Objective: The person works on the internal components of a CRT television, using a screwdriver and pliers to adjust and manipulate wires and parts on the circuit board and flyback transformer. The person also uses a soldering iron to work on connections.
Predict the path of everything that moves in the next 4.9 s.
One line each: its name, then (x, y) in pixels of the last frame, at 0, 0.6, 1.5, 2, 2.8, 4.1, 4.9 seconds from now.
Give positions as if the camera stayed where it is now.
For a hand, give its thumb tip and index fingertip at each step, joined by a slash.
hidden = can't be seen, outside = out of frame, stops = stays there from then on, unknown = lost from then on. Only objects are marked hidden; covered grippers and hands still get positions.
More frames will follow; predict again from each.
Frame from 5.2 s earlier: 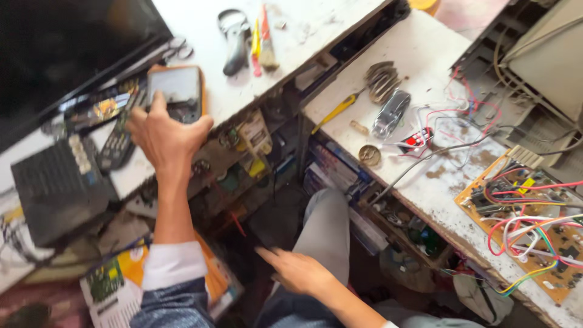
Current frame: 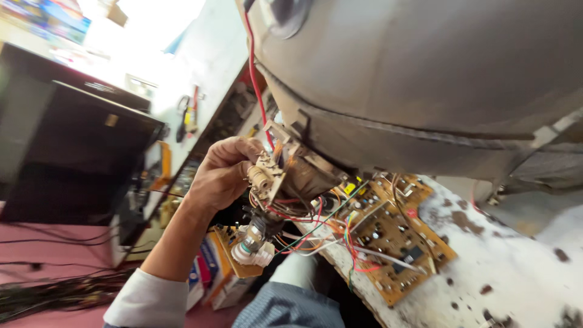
bright blue wire cutters: hidden outside (82, 236) stops
left hand: (254, 166)/(257, 162) (288, 177)/(303, 175) (279, 198)/(288, 179) (286, 206)/(293, 181) (264, 235)/(262, 148) (289, 230)/(284, 166) (219, 153)/(229, 140)

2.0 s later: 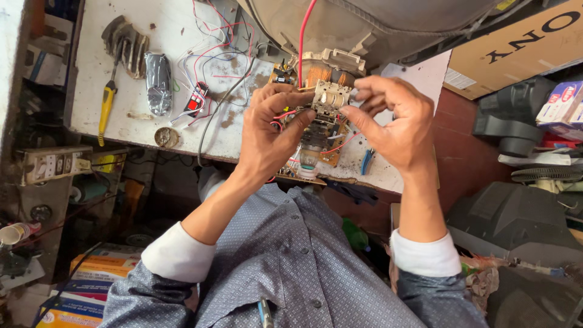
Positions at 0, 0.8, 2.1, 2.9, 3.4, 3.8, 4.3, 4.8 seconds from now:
left hand: (311, 117)/(308, 96) (337, 132)/(323, 68) (343, 122)/(332, 79) (127, 124)/(137, 101) (160, 130)/(177, 113) (295, 96)/(325, 84) (72, 89)/(67, 79) outside
right hand: (346, 108)/(356, 86) (347, 109)/(350, 89) (362, 107)/(363, 89) (389, 148)/(393, 143) (381, 125)/(403, 114) (373, 118)/(374, 113) (391, 108)/(391, 104) (390, 109)/(397, 104)

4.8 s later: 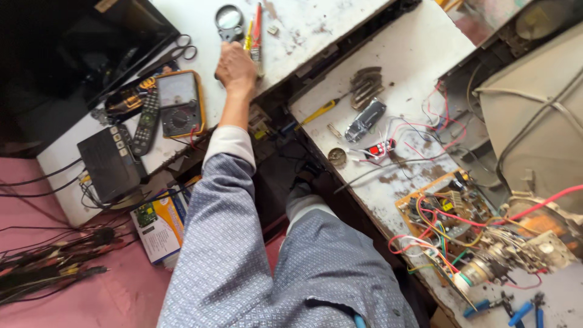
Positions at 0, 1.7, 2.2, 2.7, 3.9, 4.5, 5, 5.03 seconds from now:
yellow screwdriver: (248, 40) hidden hidden outside (506, 300) (482, 303) (470, 298) (471, 298)

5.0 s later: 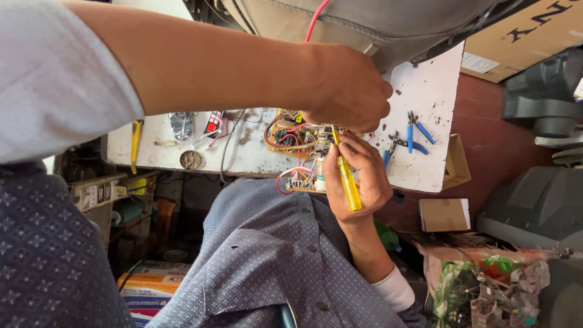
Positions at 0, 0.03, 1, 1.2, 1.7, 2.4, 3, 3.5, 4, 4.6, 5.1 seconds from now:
yellow screwdriver: (346, 175) (346, 175) (352, 188) (358, 185) (356, 181) (350, 180) (378, 195) (362, 189) (370, 190) (373, 158) (368, 165)
left hand: (325, 112)/(339, 114) (326, 113)/(340, 115) (333, 119)/(357, 122) (331, 119)/(356, 122) (327, 118)/(351, 119) (323, 121)/(349, 120) (323, 124)/(349, 123) (321, 126)/(350, 124) (328, 121)/(348, 121) (318, 115)/(350, 115) (314, 111)/(342, 112)
right hand: (332, 147)/(343, 144) (332, 147)/(343, 144) (341, 152)/(351, 151) (348, 153)/(359, 154) (344, 151)/(357, 148) (342, 148)/(354, 144) (361, 166)/(372, 163) (342, 168)/(352, 156) (358, 170)/(363, 160) (361, 136)/(362, 129) (350, 132)/(354, 138)

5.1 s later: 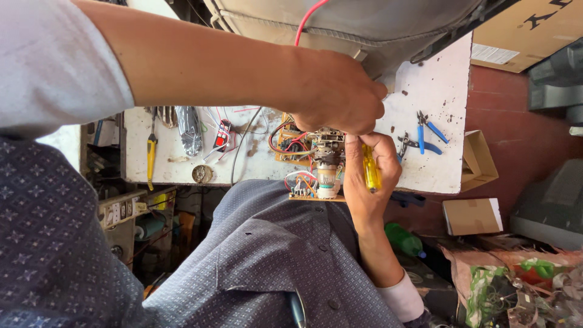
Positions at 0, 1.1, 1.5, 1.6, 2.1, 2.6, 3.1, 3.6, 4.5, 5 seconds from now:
yellow screwdriver: (370, 167) (374, 158) (378, 150) (378, 150) (383, 148) (385, 149) (401, 150) (404, 154) (380, 131) (372, 131)
left hand: (314, 119)/(340, 118) (315, 134)/(318, 116) (322, 139)/(318, 121) (322, 138)/(319, 118) (328, 135)/(324, 118) (326, 140)/(321, 116) (321, 134)/(313, 114) (325, 124)/(319, 108) (319, 79)/(324, 62) (326, 76)/(328, 60)
right hand: (350, 137)/(355, 141) (352, 134)/(354, 133) (361, 126)/(363, 111) (358, 125)/(360, 110) (356, 125)/(355, 120) (357, 128)/(355, 119) (377, 129)/(372, 121) (387, 135)/(393, 129) (370, 122)/(374, 117) (361, 121)/(366, 116)

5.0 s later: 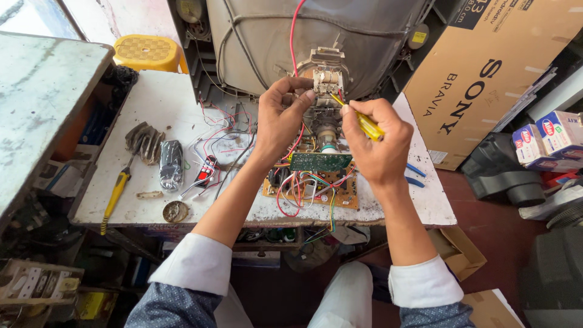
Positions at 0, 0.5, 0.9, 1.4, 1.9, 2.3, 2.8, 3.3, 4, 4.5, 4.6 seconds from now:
yellow screwdriver: (361, 120) (368, 128) (389, 132) (367, 135) (369, 154) (354, 172) (351, 169) (352, 167) (355, 167) stops
left hand: (311, 95)/(311, 86) (311, 95)/(308, 86) (295, 92)/(327, 61) (324, 88)/(333, 93) (308, 104)/(342, 103) (305, 118)/(332, 122) (316, 118)/(332, 126) (320, 119)/(334, 126) (317, 121)/(336, 133) stops
right hand: (349, 110)/(352, 109) (357, 119)/(355, 108) (368, 114)/(375, 110) (350, 122)/(353, 112) (359, 147)/(366, 137) (345, 166)/(353, 157) (338, 162)/(347, 149) (340, 156)/(348, 152) (344, 159)/(352, 154) stops

